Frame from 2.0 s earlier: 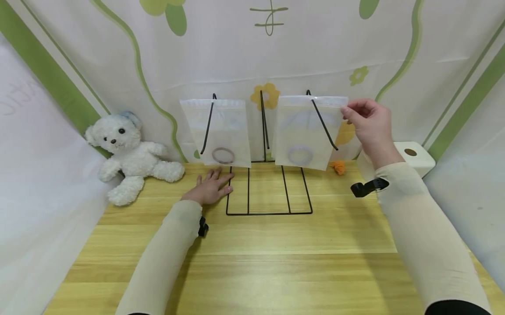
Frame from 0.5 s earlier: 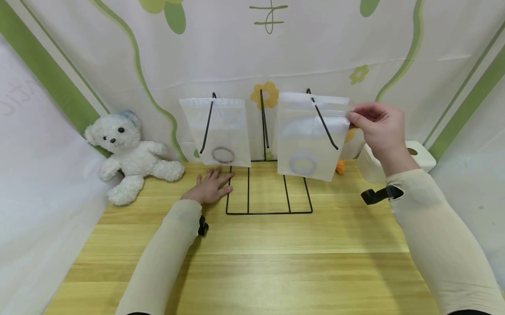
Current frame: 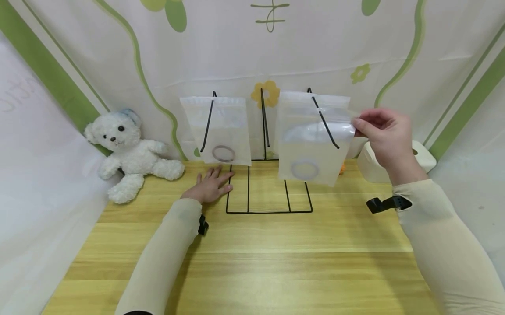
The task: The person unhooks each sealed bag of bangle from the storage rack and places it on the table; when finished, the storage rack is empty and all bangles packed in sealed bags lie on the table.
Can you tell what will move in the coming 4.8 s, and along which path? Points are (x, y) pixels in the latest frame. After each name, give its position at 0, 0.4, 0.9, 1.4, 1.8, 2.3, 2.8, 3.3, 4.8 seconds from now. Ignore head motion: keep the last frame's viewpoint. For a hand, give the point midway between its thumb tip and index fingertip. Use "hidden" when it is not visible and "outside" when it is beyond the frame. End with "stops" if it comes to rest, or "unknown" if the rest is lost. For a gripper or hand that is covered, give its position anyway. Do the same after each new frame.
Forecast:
sealed bag with lavender bangle: (313, 145) (317, 153) (321, 164) (324, 170) (325, 175) (331, 182) (353, 195) (387, 216) (404, 225)
right hand: (355, 119) (360, 127) (367, 138) (371, 144) (375, 149) (386, 157) (411, 172) (446, 190) (432, 181)

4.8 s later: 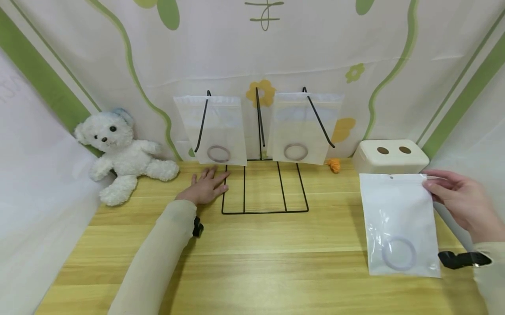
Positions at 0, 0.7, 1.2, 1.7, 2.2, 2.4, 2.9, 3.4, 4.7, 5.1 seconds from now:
sealed bag with lavender bangle: (399, 224) (401, 236) (404, 241) (404, 241) (404, 239) (404, 238) (396, 239) stops
right hand: (426, 180) (414, 191) (414, 198) (412, 199) (412, 199) (413, 198) (414, 190) (403, 172) (354, 120) (347, 110)

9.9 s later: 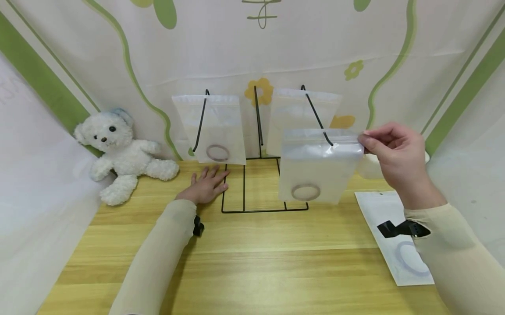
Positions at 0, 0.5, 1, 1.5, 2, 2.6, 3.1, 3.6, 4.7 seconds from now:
sealed bag with brownish-pink bangle: (318, 166) (322, 173) (326, 181) (338, 203) (336, 202) (328, 206) (333, 221) (336, 225) (342, 236)
right hand: (365, 138) (372, 145) (380, 153) (390, 176) (375, 166) (356, 162) (349, 173) (348, 181) (349, 193)

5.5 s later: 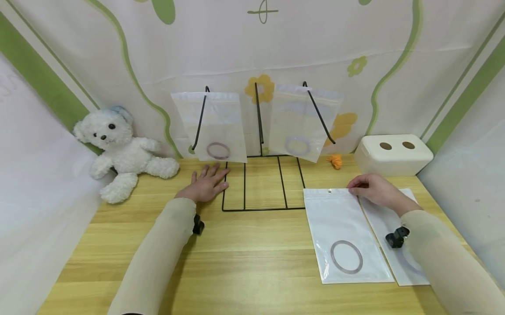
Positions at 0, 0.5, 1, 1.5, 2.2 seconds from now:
right hand: (351, 191) (355, 171) (356, 140) (354, 112) (342, 97)

